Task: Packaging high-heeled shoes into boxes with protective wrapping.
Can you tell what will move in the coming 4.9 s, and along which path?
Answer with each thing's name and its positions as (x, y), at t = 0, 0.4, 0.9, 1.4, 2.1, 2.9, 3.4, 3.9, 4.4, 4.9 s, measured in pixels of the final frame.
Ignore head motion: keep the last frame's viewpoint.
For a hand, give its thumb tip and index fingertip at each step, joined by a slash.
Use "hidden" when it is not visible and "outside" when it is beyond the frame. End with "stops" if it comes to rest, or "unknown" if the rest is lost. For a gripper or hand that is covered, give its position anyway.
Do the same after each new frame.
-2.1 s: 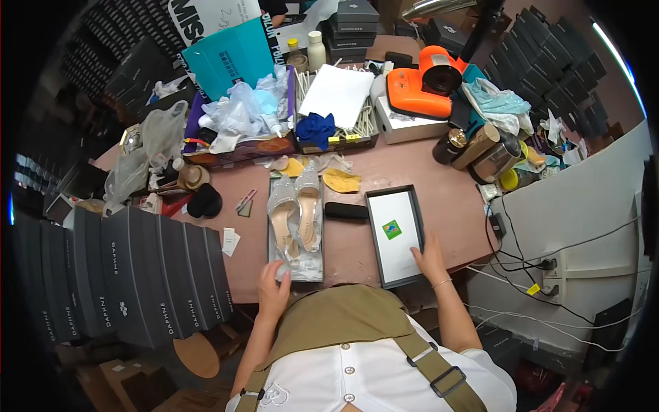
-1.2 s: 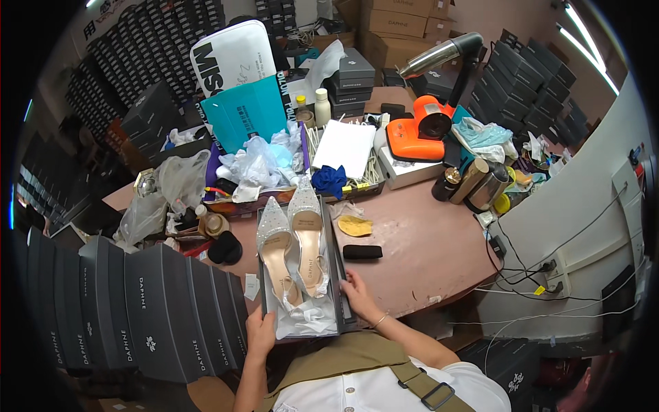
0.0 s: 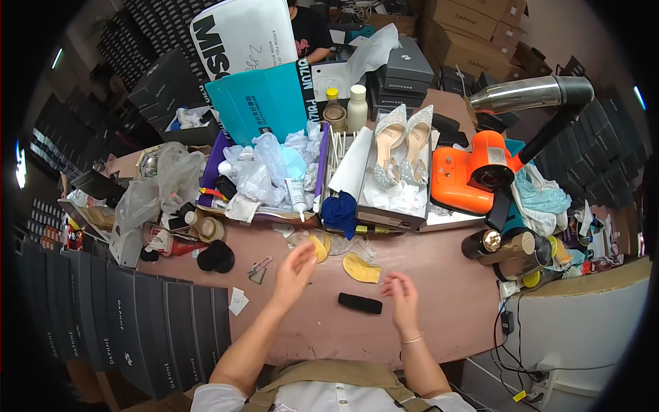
gray shoe box base: (130, 327) (130, 327) (165, 353) (295, 337) (304, 336) (267, 352) stops
gray Daphne shoe box lid: (120, 324) (120, 324) (158, 352) (293, 333) (306, 332) (227, 340) (218, 347) stops
black sponge: (359, 303) (359, 303) (359, 303) (351, 300) (361, 269) stops
white fabric shoe bag: hidden hidden hidden hidden hidden (328, 320) (325, 299) (317, 302) (335, 300) (287, 322)
left hand: (315, 260)/(311, 244) (126, 364)/(119, 356) (166, 377)/(165, 369) (288, 349)/(283, 341) (297, 322)/(310, 323) (254, 313)/(238, 292) (346, 327)/(353, 309) (316, 340)/(322, 324) (321, 347)/(323, 327) (261, 341)/(281, 330)
right hand: (394, 280)/(389, 274) (279, 353)/(271, 343) (180, 349)/(192, 307) (355, 307)/(361, 286) (355, 326)/(358, 328) (263, 371)/(262, 360) (342, 343)/(341, 330) (326, 296)/(325, 275) (354, 289)/(356, 272) (311, 357)/(311, 350)

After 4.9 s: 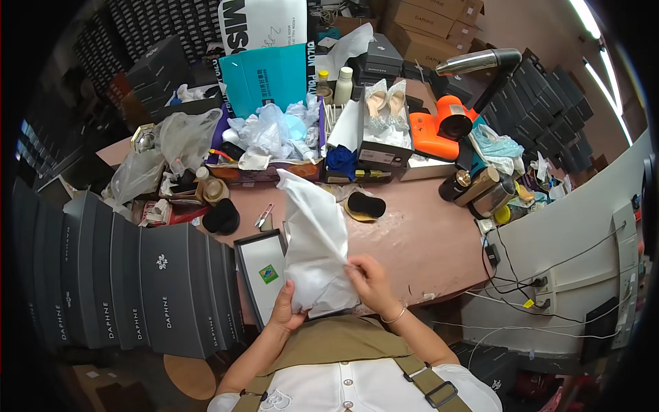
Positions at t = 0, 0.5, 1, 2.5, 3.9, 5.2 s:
silver glitter high-heeled shoe: hidden (306, 222) (352, 238) (307, 277) (308, 275) (287, 284)
white fabric shoe bag: (315, 247) (311, 265) (297, 277) (254, 283) stops
white tissue paper: hidden hidden hidden (280, 241) (266, 260) (266, 260)
left hand: (288, 279)/(302, 272) (285, 299)/(297, 272) (264, 292)/(262, 278) (287, 259)/(317, 260) (279, 264)/(298, 251) (293, 284)/(299, 282)
right hand: (349, 269)/(347, 262) (326, 280)/(321, 272) (361, 246)/(358, 229) (314, 252)/(310, 240) (278, 255)/(291, 253) (316, 264)/(317, 245)

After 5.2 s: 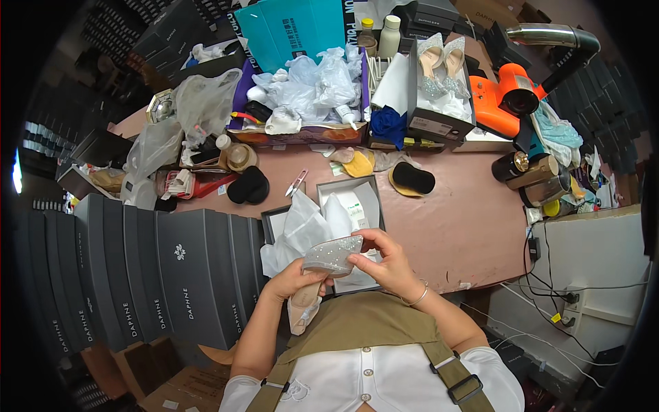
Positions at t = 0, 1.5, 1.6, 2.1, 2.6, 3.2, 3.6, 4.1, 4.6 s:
black sponge: (413, 178) (413, 178) (413, 178) (413, 178) (413, 178) (404, 177) (377, 196) (313, 243) (384, 272)
silver glitter high-heeled shoe: (317, 276) (301, 263) (300, 265) (299, 266) (297, 274) (305, 244) (322, 241) (315, 244) (289, 242)
silver glitter high-heeled shoe: (338, 216) (338, 216) (338, 216) (338, 216) (338, 216) (338, 216) (339, 222) (341, 229) (342, 234)
left hand: (324, 274)/(331, 268) (303, 256)/(323, 270) (305, 257)/(323, 274) (307, 257)/(322, 273) (325, 275)/(333, 276) (307, 245)/(311, 234) (336, 241)/(331, 229) (324, 255)/(320, 239) (312, 249)/(300, 232)
right hand: (351, 259)/(354, 236) (344, 264)/(337, 261) (344, 273)/(338, 270) (339, 300)/(335, 293) (336, 279)/(334, 274) (405, 184)/(408, 165) (389, 206)/(381, 180) (351, 253)/(327, 238) (348, 269)/(359, 263)

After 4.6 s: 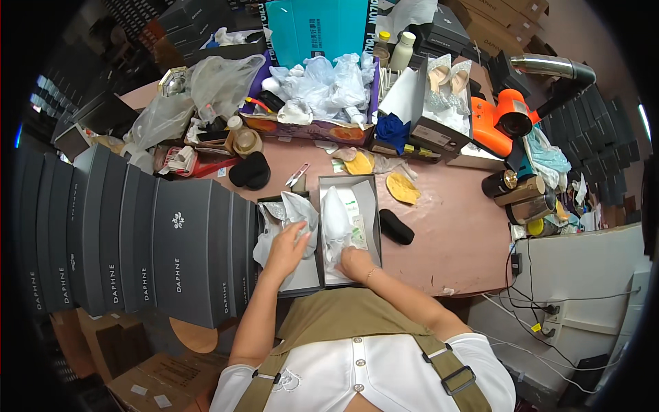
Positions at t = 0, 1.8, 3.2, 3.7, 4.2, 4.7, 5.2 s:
silver glitter high-heeled shoe: (286, 227) (280, 240) stops
silver glitter high-heeled shoe: (336, 229) (360, 248) (347, 262) (338, 259) (324, 246) (337, 244) (330, 246)
white tissue paper: (335, 209) (347, 210) (335, 214) (350, 181) (353, 253) (349, 225) (349, 225)
left hand: (308, 236)/(298, 219) (340, 237)/(361, 228) (331, 231)/(363, 245) (324, 233)/(358, 254) (300, 222)/(340, 234) (309, 229)/(337, 220) (315, 233)/(342, 240)
right hand: (338, 262)/(349, 258) (354, 235)/(360, 228) (345, 211)/(348, 194) (385, 164)/(386, 162) (348, 237)/(345, 231) (308, 224)/(311, 218) (333, 250)/(330, 248)

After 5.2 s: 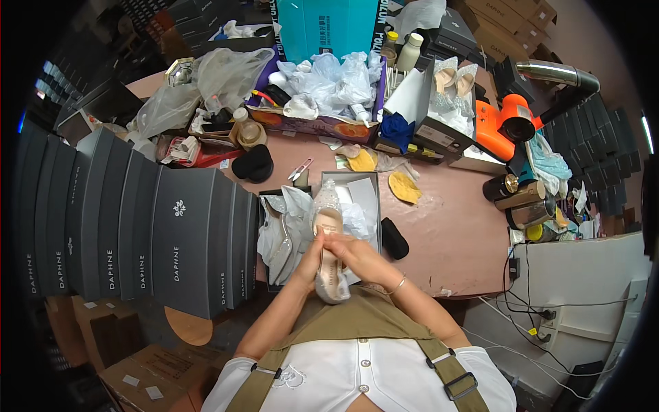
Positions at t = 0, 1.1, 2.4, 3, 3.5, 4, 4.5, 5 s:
silver glitter high-heeled shoe: (329, 242) (364, 248) (309, 281) (308, 275) (309, 277) (311, 276) (308, 282) (302, 250)
left hand: (315, 228)/(342, 236) (330, 228)/(354, 218) (318, 270)/(330, 280) (318, 276)/(330, 266) (316, 278)/(324, 267) (310, 276)/(318, 260) (316, 279)/(322, 278) (307, 237)/(316, 244)
right hand: (334, 245)/(330, 244) (338, 210)/(344, 212) (343, 259)/(334, 234) (346, 266)/(333, 240) (350, 269)/(334, 247) (354, 266)/(337, 244) (348, 264)/(336, 242) (343, 253)/(343, 219)

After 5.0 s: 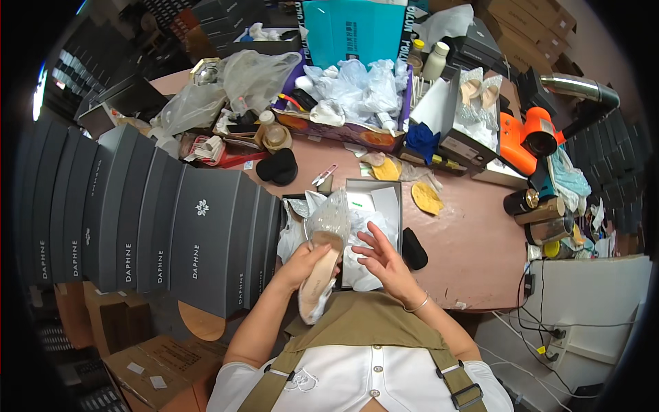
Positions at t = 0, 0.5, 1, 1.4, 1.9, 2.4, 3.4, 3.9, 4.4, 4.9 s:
silver glitter high-heeled shoe: (298, 218) (301, 234) (293, 252) (309, 239) (306, 234) (335, 256) (327, 253) (316, 249) (317, 250) (323, 257)
silver glitter high-heeled shoe: (323, 255) (385, 239) (373, 247) (378, 244) (374, 240) (399, 255) (393, 251) (394, 247) (393, 246) (385, 259)
left hand: (330, 243)/(337, 250) (313, 232)/(303, 225) (300, 263)/(301, 257) (311, 257)/(318, 250) (307, 242)/(310, 240) (328, 267)/(331, 253) (321, 264)/(322, 251) (311, 262)/(308, 249) (310, 262)/(305, 247) (326, 266)/(342, 276)
right hand: (364, 261)/(366, 228) (391, 265)/(388, 256) (378, 271)/(371, 256) (384, 267)/(378, 254) (382, 262)/(379, 257) (404, 274)/(399, 268) (401, 268)/(400, 260) (403, 265)/(408, 254) (403, 267)/(408, 259) (397, 277)/(387, 277)

